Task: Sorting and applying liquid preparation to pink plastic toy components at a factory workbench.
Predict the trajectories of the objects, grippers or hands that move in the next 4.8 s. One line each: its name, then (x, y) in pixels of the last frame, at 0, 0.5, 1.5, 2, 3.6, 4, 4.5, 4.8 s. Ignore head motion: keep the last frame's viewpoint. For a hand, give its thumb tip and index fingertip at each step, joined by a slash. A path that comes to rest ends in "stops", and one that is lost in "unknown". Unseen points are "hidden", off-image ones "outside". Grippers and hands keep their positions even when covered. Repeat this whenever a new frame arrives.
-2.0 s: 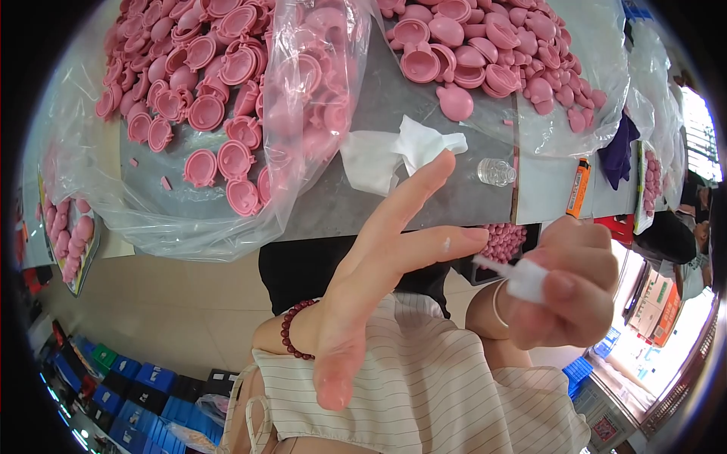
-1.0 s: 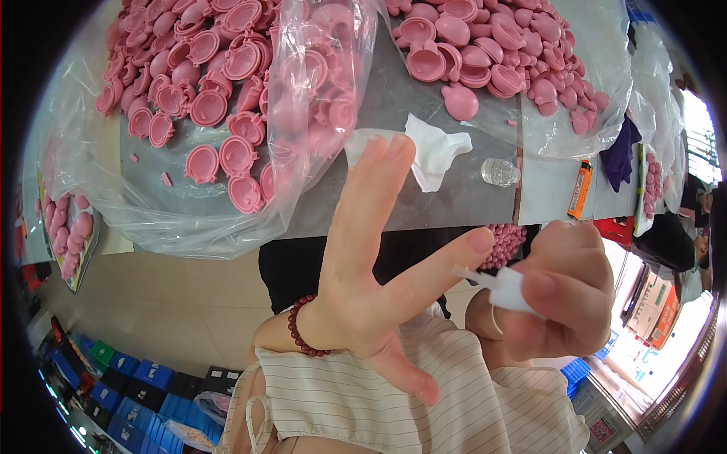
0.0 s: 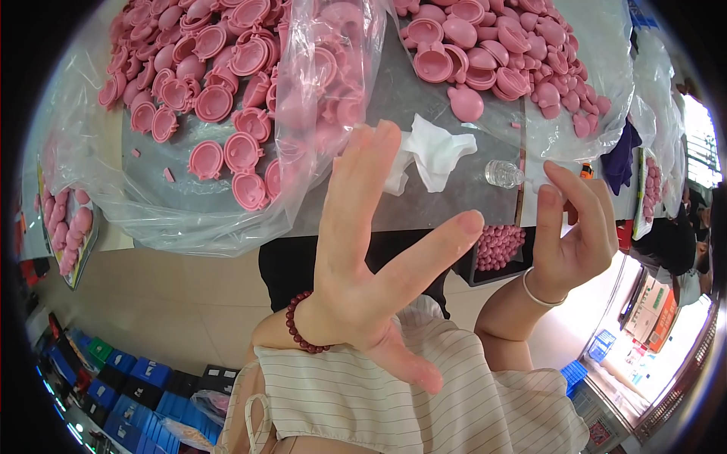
white bottle cap with brush: (538, 178) (579, 218) (544, 279) (522, 261) (470, 268) (576, 204) (534, 177) (538, 178)
left hand: (430, 393)/(462, 216) (438, 392)/(470, 227) (211, 278)/(465, 226) (216, 226)/(468, 233) (209, 264)/(450, 184) (193, 286)/(446, 176) unknown
right hand: (542, 183)/(557, 166) (570, 227)/(586, 202) (516, 321)/(563, 264) (522, 332)/(546, 247) (451, 299)/(492, 263) (558, 209)/(597, 201) (528, 180)/(548, 172) (535, 188)/(558, 180)

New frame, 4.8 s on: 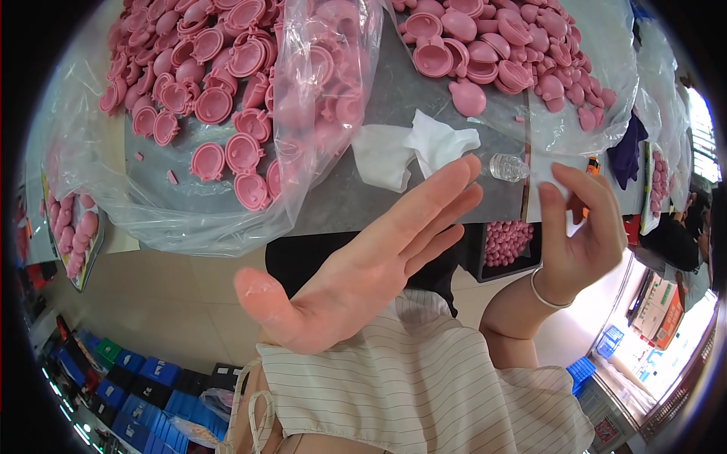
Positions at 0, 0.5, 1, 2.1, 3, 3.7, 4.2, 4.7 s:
white bottle cap with brush: (544, 173) (505, 243) (490, 244) (547, 174) hidden (525, 182) stops
white tissue: (441, 141) (441, 141) (441, 141) (441, 141) (435, 142) (367, 281) (392, 300) (521, 256)
right hand: (541, 182)/(564, 174) (473, 303)/(520, 241) (468, 290)/(521, 236) (554, 179)/(572, 169) (466, 180)/(472, 169) (344, 346)/(379, 229) (368, 276)/(395, 256) (564, 283)/(467, 191)

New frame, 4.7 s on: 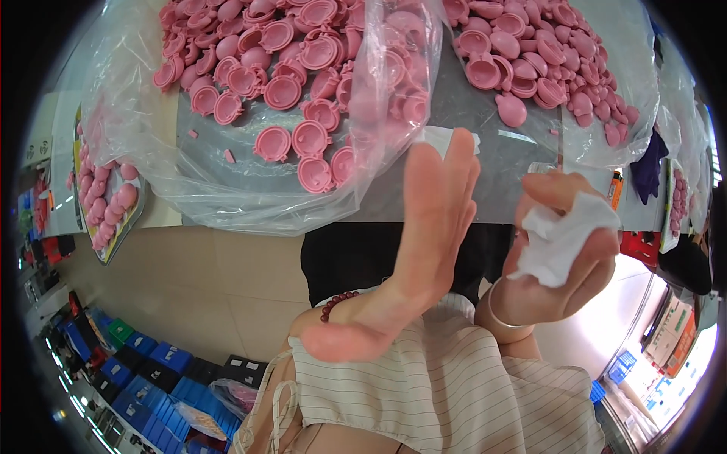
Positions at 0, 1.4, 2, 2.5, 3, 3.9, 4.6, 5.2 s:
white tissue: (562, 236) (450, 234) (545, 241) (520, 237) (553, 248) (437, 138) stops
left hand: (291, 359)/(390, 149) (357, 385)/(466, 196) (449, 385)/(505, 254) (470, 373)/(508, 285) (461, 378)/(503, 295) (425, 307)/(415, 291) (458, 288)/(440, 292) (425, 362)/(445, 300)
right hand: (596, 253)/(516, 186) (450, 246)/(498, 241) (529, 281)/(477, 268) (524, 225)/(497, 294) (562, 249)/(488, 304) (465, 279)/(478, 251) (462, 276)/(475, 258) (478, 278)/(500, 260)

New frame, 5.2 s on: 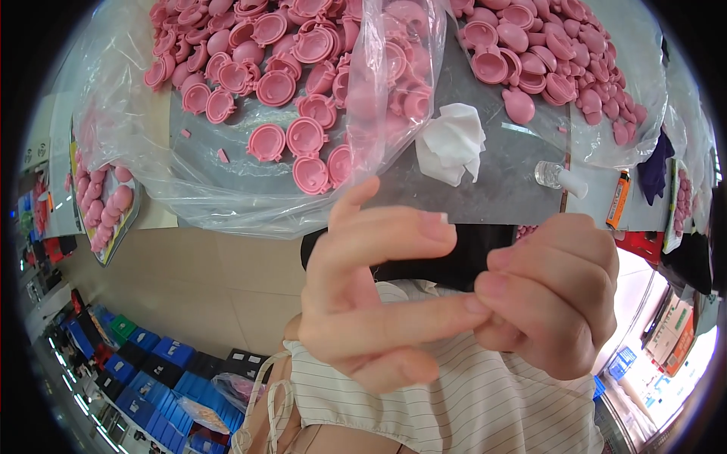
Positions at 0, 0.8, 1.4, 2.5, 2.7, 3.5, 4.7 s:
left hand: (424, 374)/(446, 310) (325, 398)/(430, 355) (466, 337)/(445, 309) (374, 389)/(459, 343) (382, 379)/(431, 343) (391, 366)/(417, 350) (448, 342)/(438, 326)
right hand: (482, 293)/(506, 275) (481, 319)/(470, 311) (467, 308)/(465, 291) (521, 297)/(521, 273) (505, 306)/(502, 287) (435, 324)/(438, 291) (436, 340)/(428, 297)

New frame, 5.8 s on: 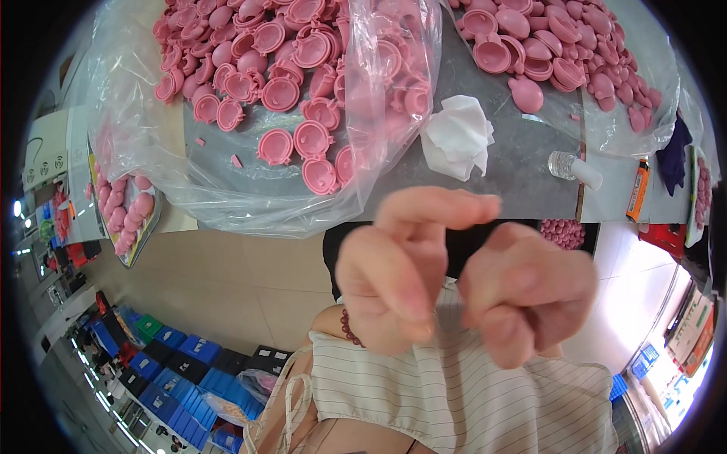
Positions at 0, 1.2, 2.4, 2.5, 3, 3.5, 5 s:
left hand: (437, 329)/(408, 304) (413, 336)/(353, 314) (448, 333)/(370, 333) (446, 335)/(369, 331) (452, 356)/(385, 355) (446, 367)/(381, 355) (425, 370)/(380, 342)
right hand: (493, 310)/(499, 272) (461, 436)/(498, 425) (420, 363)/(511, 367) (417, 344)/(523, 354) (429, 331)/(489, 355) (466, 344)/(498, 360) (434, 301)/(497, 339)

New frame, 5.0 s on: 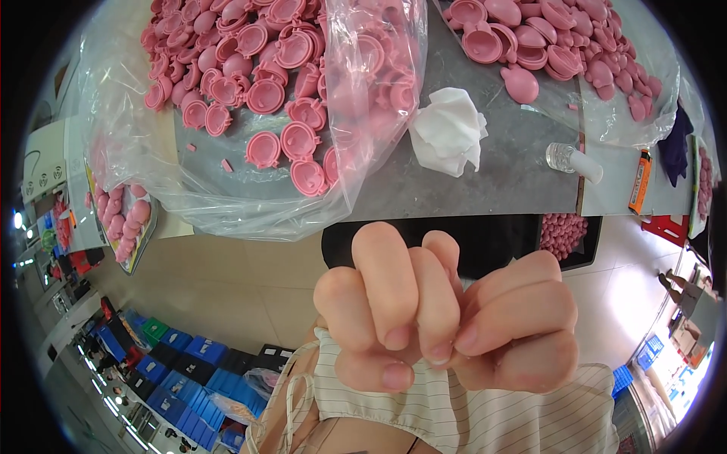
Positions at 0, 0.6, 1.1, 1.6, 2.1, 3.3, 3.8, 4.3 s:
left hand: (407, 380)/(361, 353) (404, 377)/(363, 357) (409, 389)/(376, 372) (370, 381)/(344, 344) (333, 312)/(331, 267) (257, 376)/(328, 103) (305, 441)/(337, 87) (266, 402)/(466, 129)
right hand: (415, 310)/(481, 348) (438, 330)/(474, 319) (432, 339)/(474, 329) (447, 339)/(482, 328) (629, 237)/(621, 249) (354, 415)/(379, 385) (365, 400)/(381, 375) (504, 268)/(526, 246)

